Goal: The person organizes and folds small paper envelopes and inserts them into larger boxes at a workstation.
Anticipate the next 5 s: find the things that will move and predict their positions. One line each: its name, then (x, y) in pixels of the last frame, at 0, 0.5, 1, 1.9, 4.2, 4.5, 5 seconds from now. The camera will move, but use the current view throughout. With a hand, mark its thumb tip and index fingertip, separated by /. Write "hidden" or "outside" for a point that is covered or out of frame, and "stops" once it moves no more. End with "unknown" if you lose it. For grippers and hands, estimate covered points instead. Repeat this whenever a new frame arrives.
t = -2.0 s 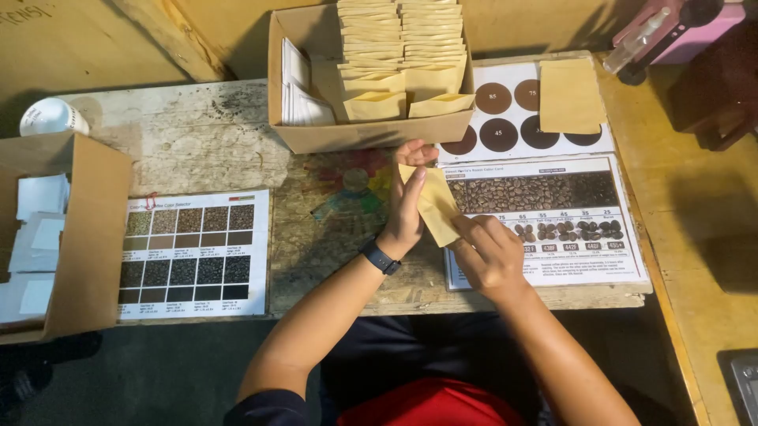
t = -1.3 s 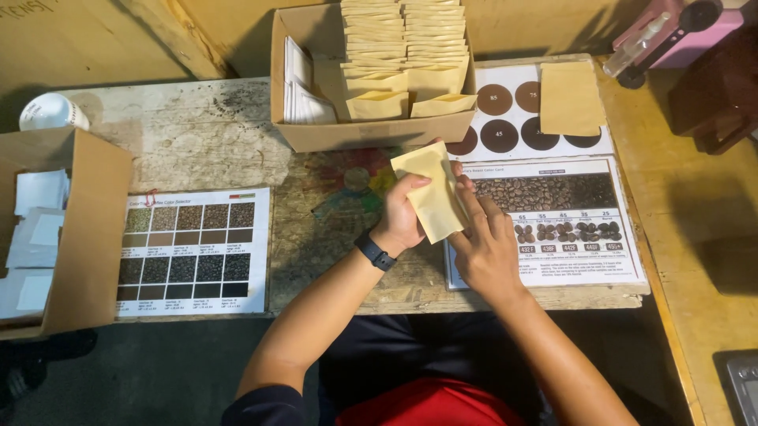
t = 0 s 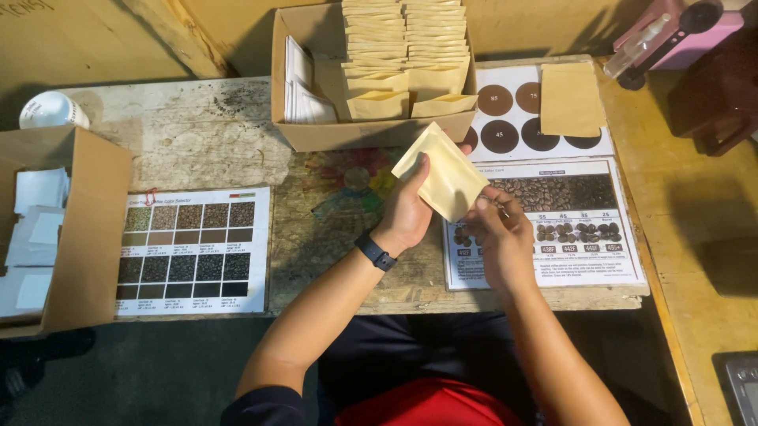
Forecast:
kraft paper pouch: (441, 172) (473, 190) (500, 202) (463, 169) (440, 96) stops
left hand: (432, 149)/(452, 140) (467, 180)/(461, 169) (473, 211)/(469, 207) (448, 192)/(434, 166) unknown
right hand: (479, 205)/(482, 194) (487, 191)/(488, 193) (506, 188)/(513, 199) (475, 179)/(478, 158) (488, 192)/(486, 201) (491, 186)/(490, 189) (486, 190)/(484, 191)

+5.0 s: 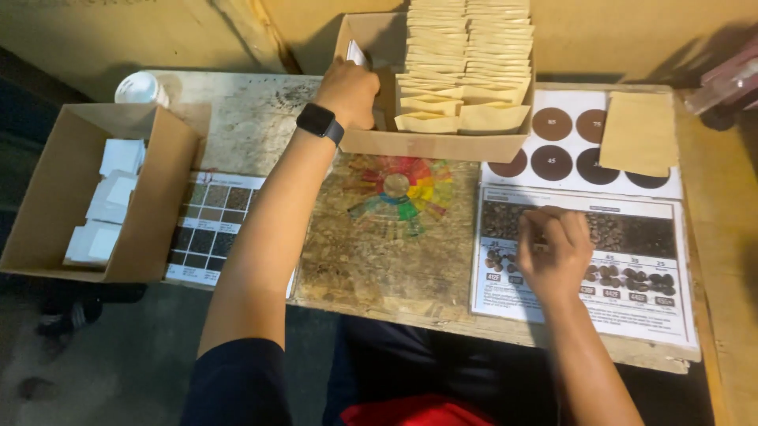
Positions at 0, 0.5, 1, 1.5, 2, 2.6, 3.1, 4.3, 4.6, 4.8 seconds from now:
white drip filter sachet: (364, 106) (364, 101) (363, 95) (508, 174) (565, 175) (549, 196) (543, 188) stops
left hand: (369, 112)/(362, 112) (365, 100)/(371, 103) (363, 80)/(360, 76) (490, 164)/(482, 147) (545, 187)/(537, 167) (527, 188)/(527, 180) (530, 191)/(527, 189) (531, 190)/(531, 189) (523, 179)/(522, 180) (523, 180)/(523, 179)
right hand: (528, 217)/(525, 218) (524, 220)/(523, 218) (520, 218)/(519, 217) (522, 211)/(522, 195) (584, 173)/(594, 173) (569, 173)/(566, 176) (554, 179)/(554, 185) (557, 169)/(555, 171) (560, 173)/(549, 176) (543, 185)/(537, 187)

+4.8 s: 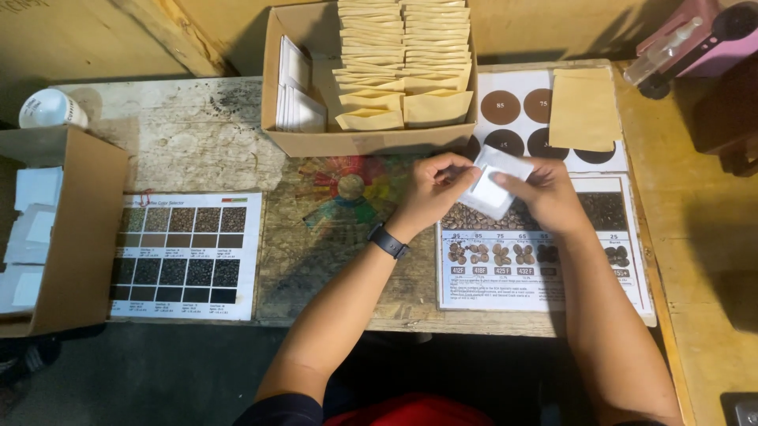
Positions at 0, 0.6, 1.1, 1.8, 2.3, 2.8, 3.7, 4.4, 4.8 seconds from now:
white drip filter sachet: (495, 182) (501, 172) (483, 197) (497, 173) (498, 181) (505, 172) (498, 177) (481, 197) (500, 173)
right hand: (493, 175)/(488, 178) (503, 160)/(497, 164) (477, 195)/(474, 192) (501, 158)/(496, 164) (487, 181)/(486, 174) (502, 164)/(495, 159) (498, 163)/(501, 168) (482, 179)/(479, 183) (511, 151)/(504, 159)

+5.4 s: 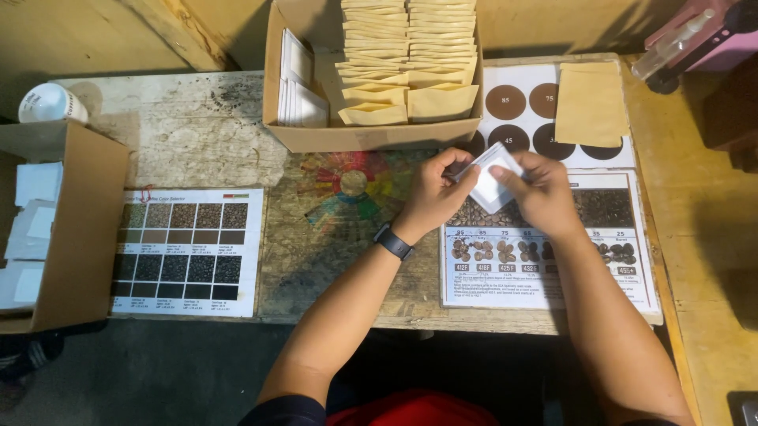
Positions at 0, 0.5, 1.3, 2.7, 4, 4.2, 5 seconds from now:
white drip filter sachet: (491, 178) (490, 181) (499, 170) (495, 173) (504, 167) (492, 172) (515, 170)
left hand: (478, 168)/(478, 167) (473, 163)/(472, 161) (473, 162)/(472, 157) (479, 169)/(478, 166) (482, 169)/(480, 168) (476, 162)/(474, 164) (499, 185)/(483, 196)
right hand: (489, 171)/(488, 172) (486, 174)/(486, 176) (499, 164)/(497, 165) (496, 169)/(495, 176) (506, 156)/(506, 157) (487, 177)/(488, 172) (520, 150)/(505, 161)

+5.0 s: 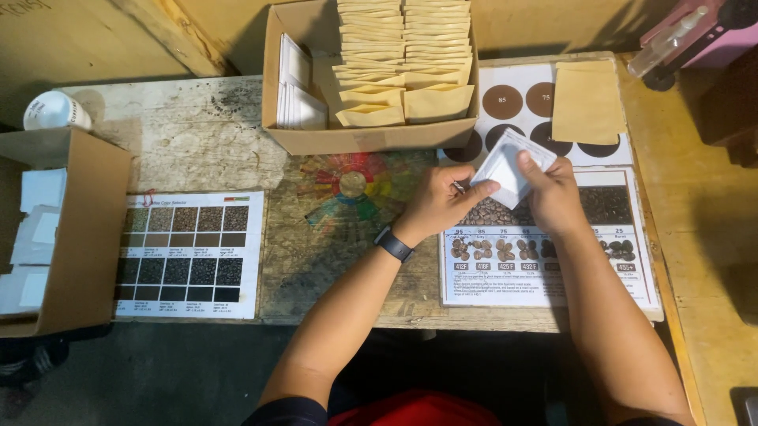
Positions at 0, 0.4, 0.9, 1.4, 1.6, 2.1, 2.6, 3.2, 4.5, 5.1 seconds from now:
white drip filter sachet: (512, 168) (509, 177) (500, 172) (492, 206) (507, 210) (509, 225) (509, 225) (514, 251) stops
kraft paper pouch: (586, 103) (586, 103) (586, 103) (586, 103) (586, 103) (586, 103) (584, 107) (522, 191) (502, 231) (502, 234)
left hand: (496, 183)/(480, 195) (497, 195)/(483, 208) (497, 177)/(483, 204) (490, 175)/(465, 213) (497, 196)/(472, 223) (487, 214)/(461, 221) (484, 215)/(462, 221) (517, 228)/(507, 155) (479, 241)/(529, 168) (502, 236)/(531, 175)
right hand: (516, 148)/(502, 160) (523, 144)/(503, 172) (497, 174)/(493, 199) (501, 214)/(508, 233) (515, 205)/(520, 229) (563, 166)/(577, 155) (590, 138)/(591, 141) (540, 202)/(531, 198) (522, 235)/(527, 230) (471, 260)/(503, 255)

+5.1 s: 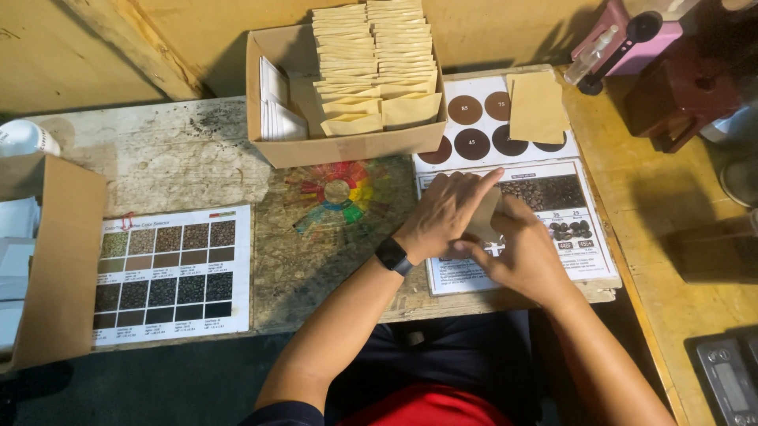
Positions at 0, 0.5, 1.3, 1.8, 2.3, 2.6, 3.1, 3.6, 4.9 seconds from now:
white drip filter sachet: (497, 243) (497, 243) (497, 243) (497, 243) (479, 217) (495, 209) (516, 222) (499, 225) hidden
kraft paper pouch: (483, 214) (488, 212) (483, 204) (474, 196) (446, 179) (450, 188) (461, 202) (463, 208) (474, 215)
left hand: (480, 226)/(500, 167) (471, 209)/(502, 177) (476, 225)/(486, 175) (462, 211)/(478, 161) (447, 200)/(452, 141) (438, 205)/(463, 147) (453, 226)/(476, 167) (462, 235)/(483, 171) (461, 235)/(498, 177)
right hand: (457, 245)/(484, 239) (465, 235)/(497, 241) (400, 268)/(422, 247) (380, 261)/(403, 242) (483, 226)/(517, 203) (493, 220)/(516, 201) (535, 210)/(536, 190) (511, 205)/(508, 204) (510, 206)/(502, 220)

